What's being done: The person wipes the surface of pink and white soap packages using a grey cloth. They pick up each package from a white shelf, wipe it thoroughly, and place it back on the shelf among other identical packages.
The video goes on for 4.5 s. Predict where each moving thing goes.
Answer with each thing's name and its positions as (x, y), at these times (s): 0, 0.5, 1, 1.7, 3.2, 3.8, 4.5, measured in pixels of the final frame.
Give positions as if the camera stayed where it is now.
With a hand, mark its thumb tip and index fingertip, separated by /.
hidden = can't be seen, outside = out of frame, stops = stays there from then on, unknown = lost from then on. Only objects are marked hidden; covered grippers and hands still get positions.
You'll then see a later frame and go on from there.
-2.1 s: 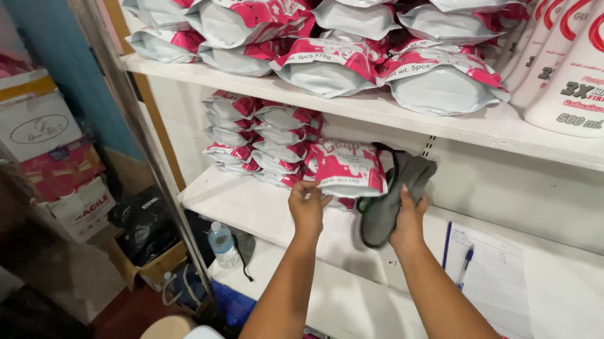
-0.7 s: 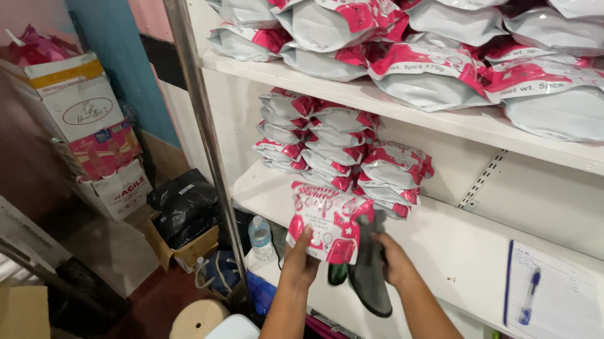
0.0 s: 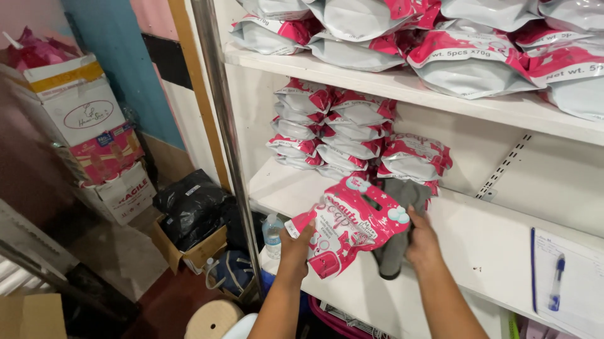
grey and green cloth: (401, 224) (356, 216) (336, 206) (377, 217) (297, 212) (345, 227) (351, 214)
pink and white soap package: (345, 226) (331, 243) (329, 242) (336, 233) (350, 221) (338, 227) (336, 227)
left hand: (312, 221)/(298, 220) (322, 220)/(297, 223) (318, 219)/(291, 224) (319, 218)/(292, 224) (300, 228)/(323, 234) (305, 219)/(331, 228) (319, 205)/(331, 219)
right hand: (410, 206)/(407, 201) (356, 212)/(365, 192) (343, 208)/(342, 189) (384, 218)/(386, 192) (302, 222)/(300, 204) (357, 248)/(353, 224) (348, 215)/(354, 197)

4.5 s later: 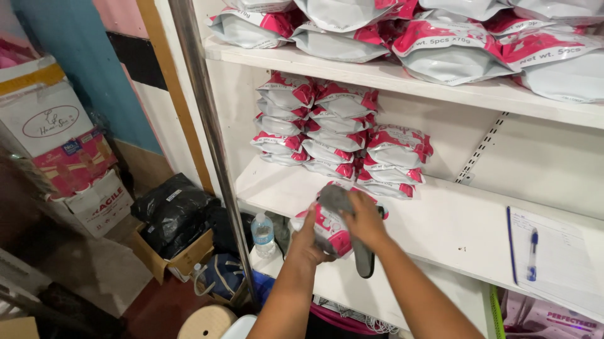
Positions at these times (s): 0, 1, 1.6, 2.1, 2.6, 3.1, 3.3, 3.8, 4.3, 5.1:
grey and green cloth: (344, 212) (359, 256) (326, 216) (356, 222) (327, 219) (375, 230) (399, 235) (335, 197) (353, 203) (404, 204)
pink and white soap package: (328, 226) (354, 202) (340, 180) (330, 207) (315, 222) (329, 221) (333, 218) (322, 226) (321, 221) (329, 213)
left hand: (310, 206)/(322, 218) (310, 208)/(296, 214) (300, 210)/(336, 210) (301, 217)/(313, 210) (308, 228)/(306, 234) (308, 220)/(295, 225) (308, 220)/(297, 224) (310, 223)/(297, 225) (305, 222)/(293, 224) (307, 231)/(286, 217)
right hand: (342, 214)/(347, 195) (386, 204)/(381, 195) (324, 224)/(331, 200) (359, 217)/(364, 199) (319, 205)/(326, 186) (381, 238)/(371, 220) (408, 241)/(397, 222) (337, 204)/(332, 186) (361, 210)/(353, 198) (388, 224)/(393, 201)

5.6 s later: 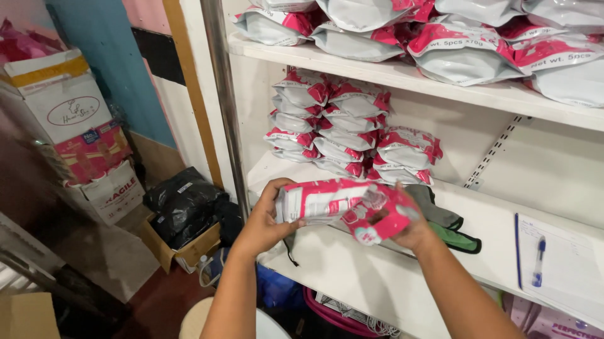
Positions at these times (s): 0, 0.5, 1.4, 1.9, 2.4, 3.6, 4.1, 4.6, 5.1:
pink and white soap package: (342, 207) (358, 212) (477, 195) outside outside outside outside outside outside
left hand: (305, 224)/(296, 186) (328, 224)/(338, 215) (420, 247)/(375, 143) (543, 81)/outside outside outside outside outside outside
right hand: (403, 182)/(382, 189) (402, 194)/(364, 190) (483, 198)/(465, 177) outside outside outside outside outside outside

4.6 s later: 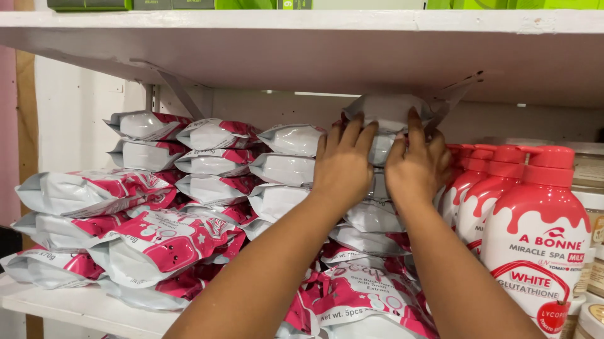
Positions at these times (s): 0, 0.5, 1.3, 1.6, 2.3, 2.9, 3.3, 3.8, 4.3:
pink and white soap package: (389, 111) (378, 116) (373, 118) (370, 111) (370, 111) hidden hidden hidden hidden
left hand: (365, 162)/(374, 123) (362, 159)/(362, 122) (354, 170)/(359, 131) (344, 195)/(335, 145) (269, 311)/(233, 207) outside outside outside outside
right hand: (397, 139)/(413, 112) (396, 141)/(409, 115) (388, 147)/(398, 120) (363, 151)/(373, 125) (266, 220)/(289, 174) outside outside outside outside

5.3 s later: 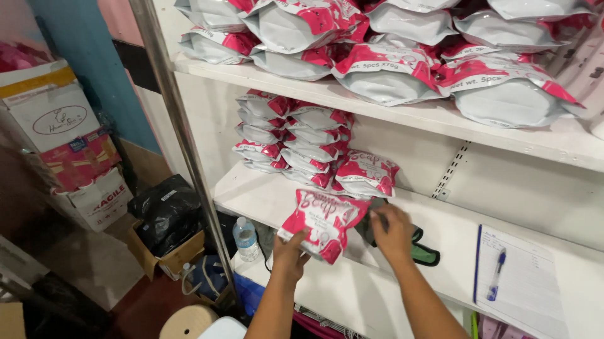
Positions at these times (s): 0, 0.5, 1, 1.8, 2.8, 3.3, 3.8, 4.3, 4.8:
grey and green cloth: (401, 235) (401, 221) (338, 231) (384, 259) (378, 265) (300, 249) (320, 239) (285, 179) (224, 145)
pink and white soap package: (323, 222) (316, 237) (305, 239) (318, 231) (315, 230) (350, 228) (310, 239) (294, 172) (278, 159)
left hand: (306, 231)/(293, 225) (295, 238)/(285, 231) (309, 226)/(284, 219) (308, 228)/(273, 226) (305, 226)/(273, 223) (294, 226)/(306, 224) (306, 230)/(300, 234) (280, 198)/(278, 181) (249, 174)/(246, 157)
right hand: (370, 213)/(373, 209) (405, 236)/(420, 218) (313, 220)/(305, 203) (369, 254)/(355, 241) (375, 262)/(359, 240) (299, 235)/(293, 213) (320, 223)/(328, 202) (300, 201)/(289, 177) (247, 170)/(232, 148)

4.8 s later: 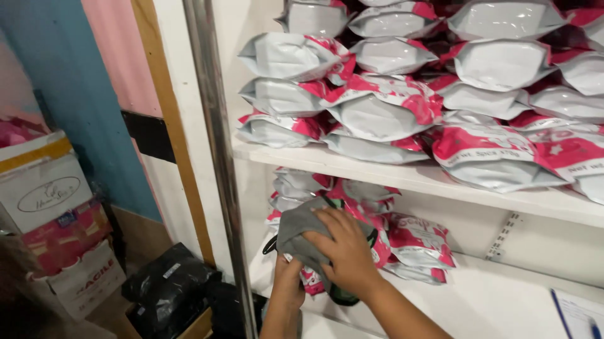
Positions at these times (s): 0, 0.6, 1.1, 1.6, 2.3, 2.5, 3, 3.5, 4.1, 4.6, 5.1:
grey and green cloth: (310, 235) (249, 191) (248, 177) (301, 147) (303, 205) (300, 206) (296, 197) (205, 221) (251, 217) (203, 237) (214, 219)
pink and white soap package: (344, 235) (220, 190) (224, 166) (235, 169) (264, 160) (267, 158) (253, 169) (193, 171) (201, 221) (174, 189) (193, 238)
left hand: (306, 252)/(297, 230) (217, 221)/(212, 199) (232, 193)/(241, 176) (214, 196)/(226, 170) (237, 185)/(245, 167) (249, 180)/(182, 184) (270, 201)/(230, 156) (199, 225)/(217, 202) (189, 242)/(207, 219) (172, 234)/(188, 203) (195, 241)/(219, 226)
right hand: (319, 254)/(307, 232) (280, 206)/(268, 169) (261, 200)/(259, 185) (306, 145)/(326, 122) (284, 169)/(300, 135) (287, 174)/(312, 141) (271, 159)/(270, 136) (214, 253)/(206, 213) (231, 205)/(232, 183) (197, 254)/(177, 222) (174, 188)/(168, 176)

